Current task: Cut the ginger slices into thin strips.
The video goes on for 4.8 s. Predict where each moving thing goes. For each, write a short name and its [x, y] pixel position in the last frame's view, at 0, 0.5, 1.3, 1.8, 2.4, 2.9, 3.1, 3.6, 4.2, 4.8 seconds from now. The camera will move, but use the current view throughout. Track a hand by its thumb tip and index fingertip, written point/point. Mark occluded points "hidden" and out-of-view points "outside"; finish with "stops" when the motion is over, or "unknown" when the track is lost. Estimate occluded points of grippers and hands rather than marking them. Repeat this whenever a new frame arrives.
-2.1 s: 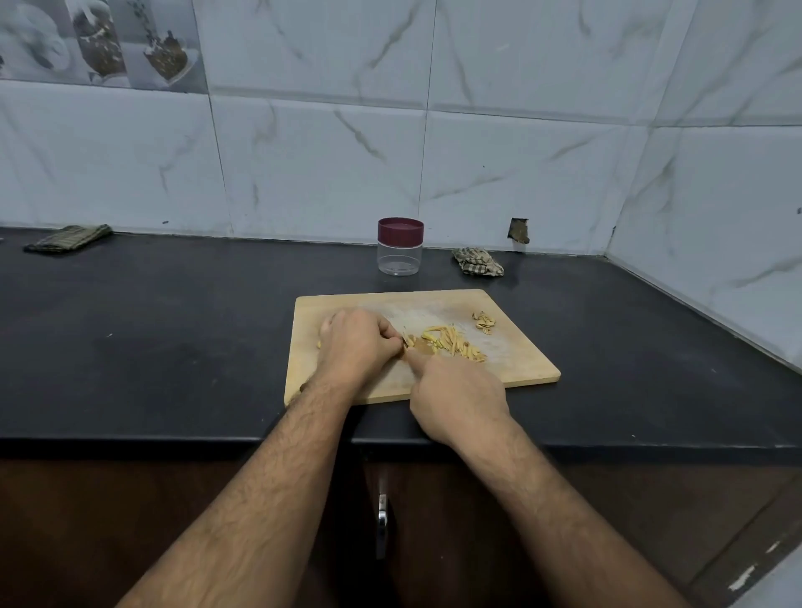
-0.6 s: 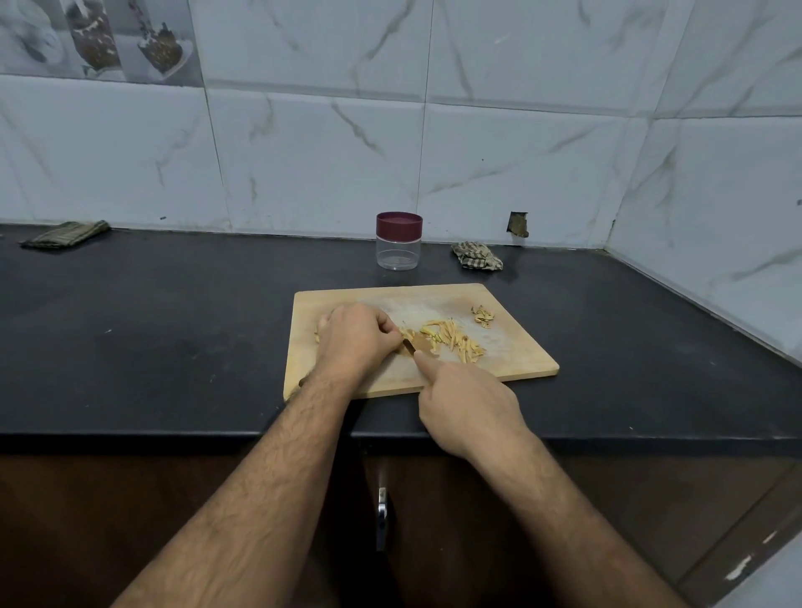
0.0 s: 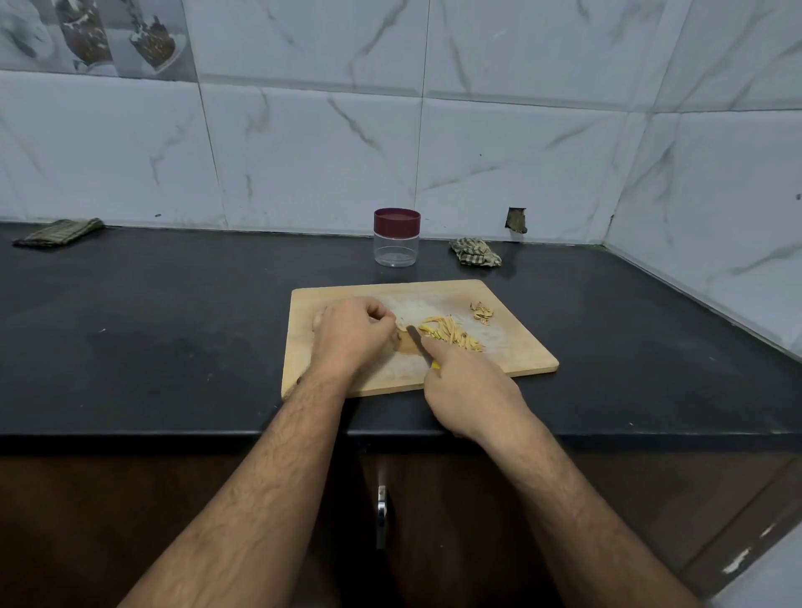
yellow-handled knife: [424, 350] [418, 342] [417, 342] [416, 340] [424, 338] [435, 352] [430, 351] [417, 340] [407, 334] hidden
ginger slice: hidden hidden [364, 326] [363, 324] [386, 312] [394, 335] [397, 338] stops
left hand: [386, 317]/[393, 328] [350, 293]/[360, 290] [356, 314]/[357, 303] [357, 314]/[368, 311] [384, 314]/[381, 310] [380, 321]/[382, 330] [378, 331]/[389, 332] [394, 329]/[398, 328] [393, 327]/[398, 335] [394, 328]/[392, 344]
right hand: [438, 363]/[419, 327] [440, 364]/[413, 319] [432, 356]/[409, 320] [431, 354]/[411, 317] [435, 352]/[419, 316] [451, 374]/[423, 327] [447, 371]/[419, 323] [437, 365]/[409, 321] [431, 361]/[404, 330] [441, 392]/[414, 337]

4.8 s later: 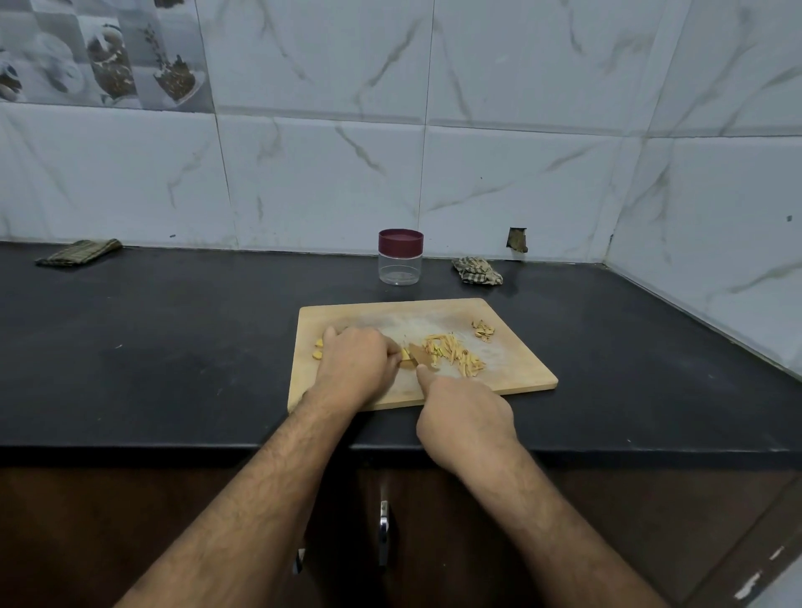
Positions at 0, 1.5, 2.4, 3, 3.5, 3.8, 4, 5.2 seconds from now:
left hand: [396, 345]/[395, 361] [395, 344]/[397, 354] [395, 345]/[395, 358] [395, 344]/[395, 356] [396, 344]/[401, 344] [395, 347]/[398, 354] stops
right hand: [441, 408]/[416, 355] [428, 384]/[400, 349] [423, 376]/[400, 343] [438, 402]/[411, 355] [437, 376]/[415, 334] [433, 380]/[412, 338] [435, 377]/[415, 338] [425, 374]/[407, 340]

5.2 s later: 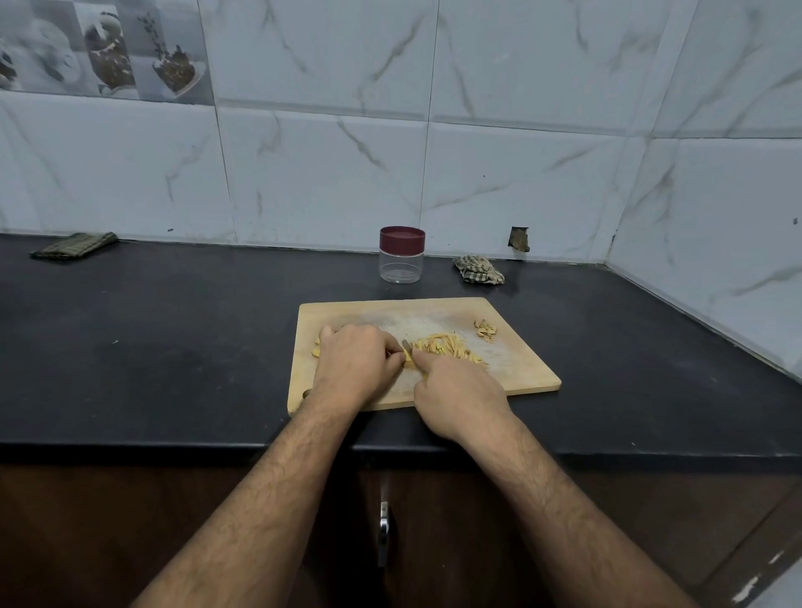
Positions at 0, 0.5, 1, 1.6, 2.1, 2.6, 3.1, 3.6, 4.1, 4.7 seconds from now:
right hand: [428, 374]/[410, 339] [422, 381]/[401, 347] [428, 413]/[411, 354] [430, 391]/[417, 340] [419, 388]/[408, 343] [417, 385]/[405, 349] [424, 398]/[407, 352] [431, 393]/[418, 346] [418, 387]/[405, 346] [428, 398]/[415, 350]

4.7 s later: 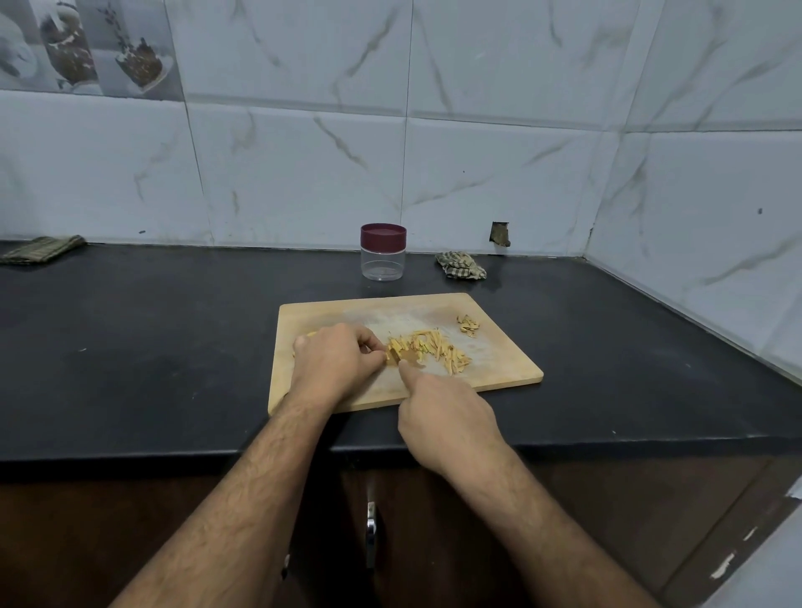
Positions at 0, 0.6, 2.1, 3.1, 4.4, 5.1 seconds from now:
yellow-handled knife: [399, 360] [390, 355] [395, 375] [407, 352] [410, 339] [419, 340]
left hand: [381, 344]/[379, 351] [374, 340]/[370, 355] [345, 314]/[355, 318] [364, 332]/[369, 311] [281, 312]/[287, 286] [320, 322]/[322, 326]
right hand: [412, 395]/[397, 347] [402, 388]/[391, 340] [414, 398]/[395, 367] [420, 369]/[405, 340] [415, 357]/[404, 339] [429, 355]/[418, 335]

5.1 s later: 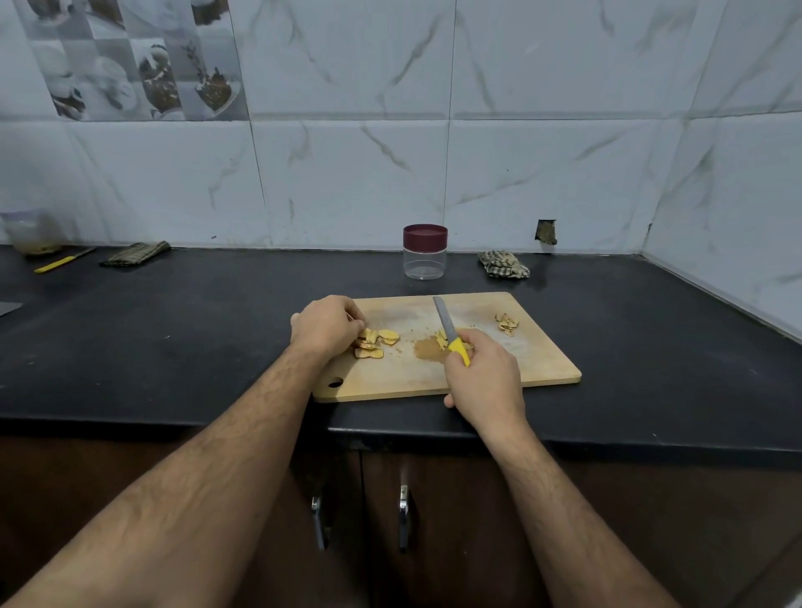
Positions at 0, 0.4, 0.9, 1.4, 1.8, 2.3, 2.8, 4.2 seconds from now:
yellow-handled knife: [452, 336] [456, 335] [455, 336] [456, 355] [451, 360] [440, 359] [433, 357] [442, 359]
ginger slice: [362, 332] [415, 330] [426, 346] stops
left hand: [362, 317]/[363, 321] [417, 324]/[415, 325] [427, 335]/[419, 332] [425, 345]/[424, 343] [419, 344]/[419, 339] stops
right hand: [461, 350]/[452, 331] [464, 350]/[454, 335] [462, 354]/[450, 350] [473, 369]/[471, 369] [470, 375]/[465, 373] [452, 376]/[451, 373] [449, 393]/[447, 379] [466, 392]/[459, 375]

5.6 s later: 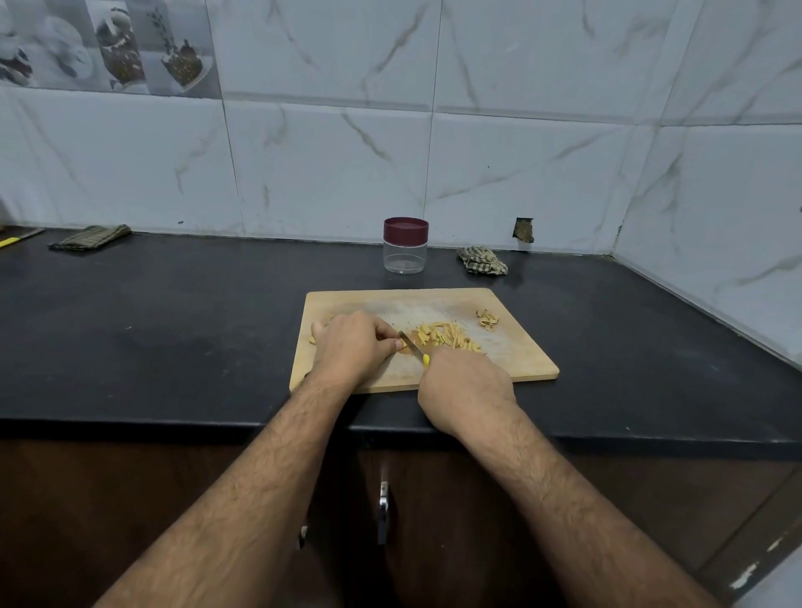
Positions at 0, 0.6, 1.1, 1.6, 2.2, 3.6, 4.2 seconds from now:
yellow-handled knife: [419, 353] [427, 367] [417, 355] [427, 367] [415, 353] [421, 358] [414, 360]
left hand: [399, 333]/[399, 334] [398, 331]/[400, 333] [398, 332]/[400, 335] [396, 332]/[397, 334] [397, 333]/[392, 345] stops
right hand: [436, 372]/[433, 363] [441, 399]/[440, 386] [435, 381]/[432, 371] [446, 396]/[441, 386] [432, 385]/[429, 370] [438, 397]/[435, 379] [430, 399]/[427, 387]

